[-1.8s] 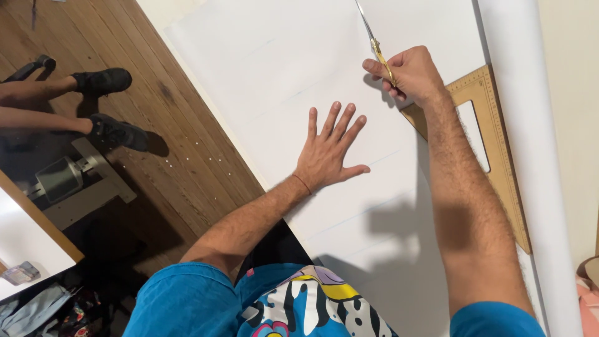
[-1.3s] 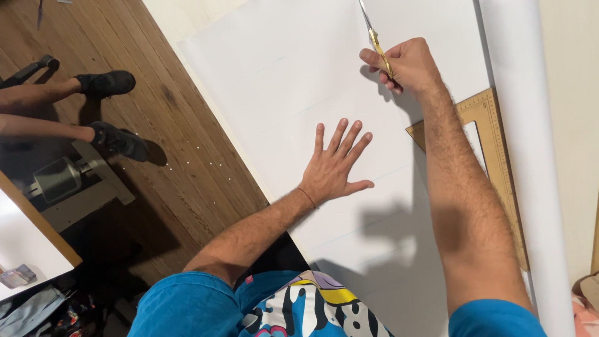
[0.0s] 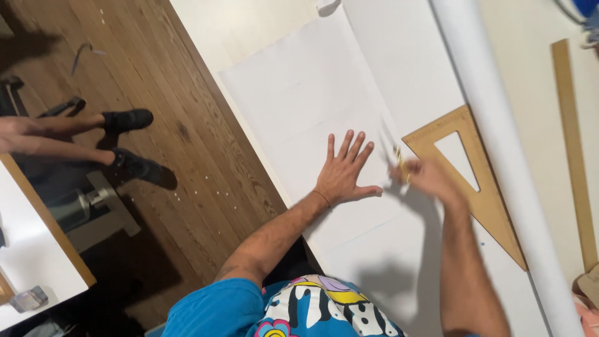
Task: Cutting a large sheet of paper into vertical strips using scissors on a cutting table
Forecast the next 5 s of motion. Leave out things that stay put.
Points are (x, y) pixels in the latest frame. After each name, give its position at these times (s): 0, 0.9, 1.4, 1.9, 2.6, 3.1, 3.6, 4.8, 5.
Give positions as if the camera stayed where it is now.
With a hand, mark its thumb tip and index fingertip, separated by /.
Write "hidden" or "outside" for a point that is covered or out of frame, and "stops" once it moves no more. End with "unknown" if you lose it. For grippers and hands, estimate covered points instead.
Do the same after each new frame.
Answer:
gold-handled scissors: (398, 154) (362, 304) outside outside outside outside outside outside outside
left hand: (382, 192)/(374, 143) outside outside outside outside outside outside outside outside
right hand: (388, 174)/(397, 181) (348, 328)/(352, 305) outside outside outside outside outside outside outside

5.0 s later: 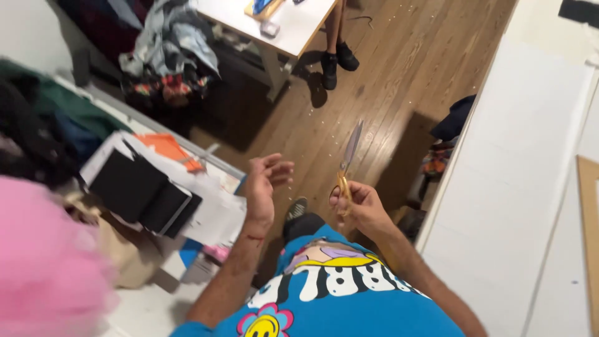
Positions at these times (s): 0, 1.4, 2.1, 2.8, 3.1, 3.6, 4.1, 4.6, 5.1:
gold-handled scissors: (343, 174) (453, 198) (437, 231) (460, 51) (475, 50) (470, 57) (470, 55) (473, 52) (477, 50)
large white paper sheet with blue lines: (501, 211) (501, 211) (501, 211) (481, 151) (466, 145) (457, 140) stops
left hand: (256, 162)/(279, 156) (433, 95)/(430, 101) (463, 61)/(476, 60) (479, 61)/(474, 63) (478, 58)/(474, 61) (484, 54)/(480, 58) stops
right hand: (335, 202)/(336, 194) (425, 186)/(436, 194) (423, 217)/(430, 231) (463, 44)/(442, 44) (478, 40)/(457, 41) (468, 46)/(454, 46) (468, 43)/(456, 43) (471, 39)/(458, 39) (477, 38)/(462, 39)

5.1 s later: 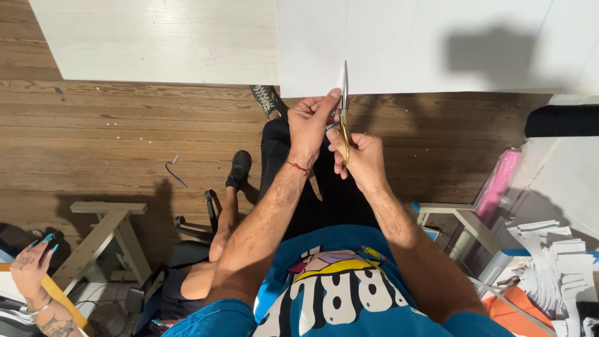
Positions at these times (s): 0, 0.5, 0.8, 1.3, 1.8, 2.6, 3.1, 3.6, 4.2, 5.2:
gold-handled scissors: (343, 114) (344, 99) (344, 88) (346, 65) (348, 38) outside outside outside (399, 107) (397, 115)
large white paper sheet with blue lines: (445, 47) (450, 41) (454, 38) (456, 32) (458, 25) (470, 8) outside outside outside (495, 47)
white paper strip: hidden hidden hidden hidden hidden hidden hidden outside (293, 31) (293, 31)
left hand: (336, 92)/(335, 99) (335, 93)/(335, 99) (335, 92)/(334, 99) (334, 94)/(335, 100) (336, 91)/(336, 100) (336, 93)/(336, 101) (337, 94)/(337, 102) (337, 94)/(337, 103) (347, 90)/(347, 108) (386, 88)/(382, 88)
right hand: (329, 130)/(331, 148) (327, 113)/(330, 133) (327, 103)/(330, 124) (329, 79)/(333, 103) (329, 55)/(335, 83) (328, 1)/(335, 39) outside outside (389, 126)/(374, 142) (387, 130)/(382, 146)

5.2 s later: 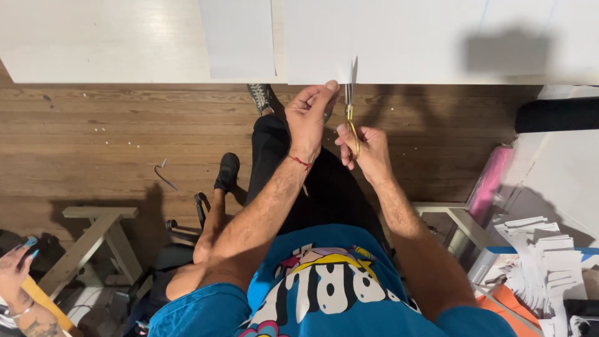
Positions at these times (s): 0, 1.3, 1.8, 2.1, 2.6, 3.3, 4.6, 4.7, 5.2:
gold-handled scissors: (349, 110) (348, 110) (348, 111) (349, 111) (350, 101) (352, 67) (357, 4) outside outside
large white paper sheet with blue lines: (449, 39) (441, 47) (462, 20) stops
left hand: (334, 84)/(332, 84) (333, 86)/(332, 85) (335, 96)/(327, 97) (332, 99)/(348, 76) (337, 103)/(346, 77) (343, 105)/(346, 78) (347, 104)/(354, 75) stops
right hand: (339, 125)/(337, 143) (336, 125)/(336, 143) (332, 127)/(336, 145) (333, 125)/(336, 143) (334, 116)/(337, 134) (335, 82)/(338, 106) (337, 18)/(343, 52) (338, 9)/(343, 45) outside

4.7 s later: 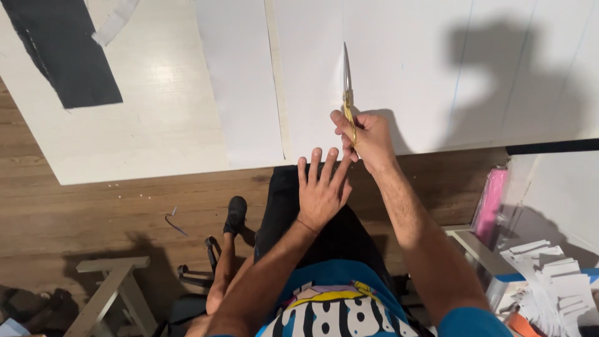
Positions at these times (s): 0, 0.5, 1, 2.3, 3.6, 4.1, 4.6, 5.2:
gold-handled scissors: (347, 98) (347, 62) (345, 22) (391, 175) (389, 171) (391, 164) (394, 145) (398, 116)
white paper strip: hidden hidden (310, 59) (279, 99) (266, 79) stops
left hand: (346, 176)/(351, 155) (345, 177)/(354, 154) (343, 176)/(352, 153) (341, 156)/(342, 139) (377, 168)/(388, 141) (383, 167)/(391, 143) (388, 168)/(391, 143) (383, 168)/(388, 144)
right hand: (332, 111)/(339, 133) (329, 74)/(337, 100) (325, 34)/(335, 65) (383, 188)/(380, 201) (377, 185)/(379, 200) (378, 177)/(381, 193) (379, 157)/(383, 175) (382, 127)/(384, 149)

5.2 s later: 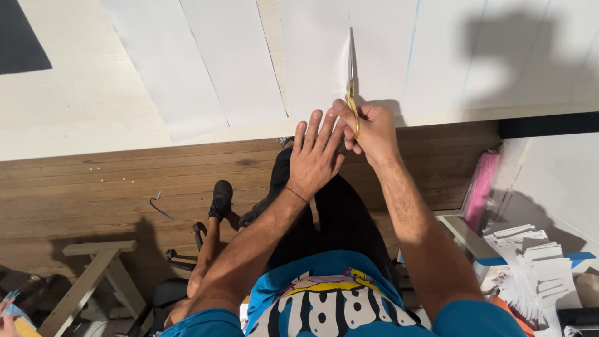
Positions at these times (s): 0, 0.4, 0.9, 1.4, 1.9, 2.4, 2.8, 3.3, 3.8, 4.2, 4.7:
gold-handled scissors: (352, 87) (351, 68) (353, 34) outside outside outside outside outside (438, 22) (427, 152) (407, 151)
white paper strip: hidden hidden hidden hidden (315, 19) (315, 19) (304, 41) (279, 55) (269, 78) (255, 80) (236, 83)
left hand: (344, 146)/(346, 119) (343, 147)/(346, 119) (342, 147)/(348, 118) (339, 149)/(345, 122) (339, 148)/(345, 122) (334, 157)/(343, 131) (326, 159)/(321, 135) (268, 155)/(270, 145) (221, 156)/(221, 140) (8, 72)/outside (380, 142)/(375, 139)
right hand: (333, 99)/(340, 125) (334, 81)/(340, 106) (334, 48)/(341, 77) (337, 1)/(346, 38) outside/(344, 2) outside/(343, 3) outside/(344, 11) outside/(354, 20) (443, 31)/(408, 56) (426, 167)/(408, 174) (399, 163)/(391, 175)

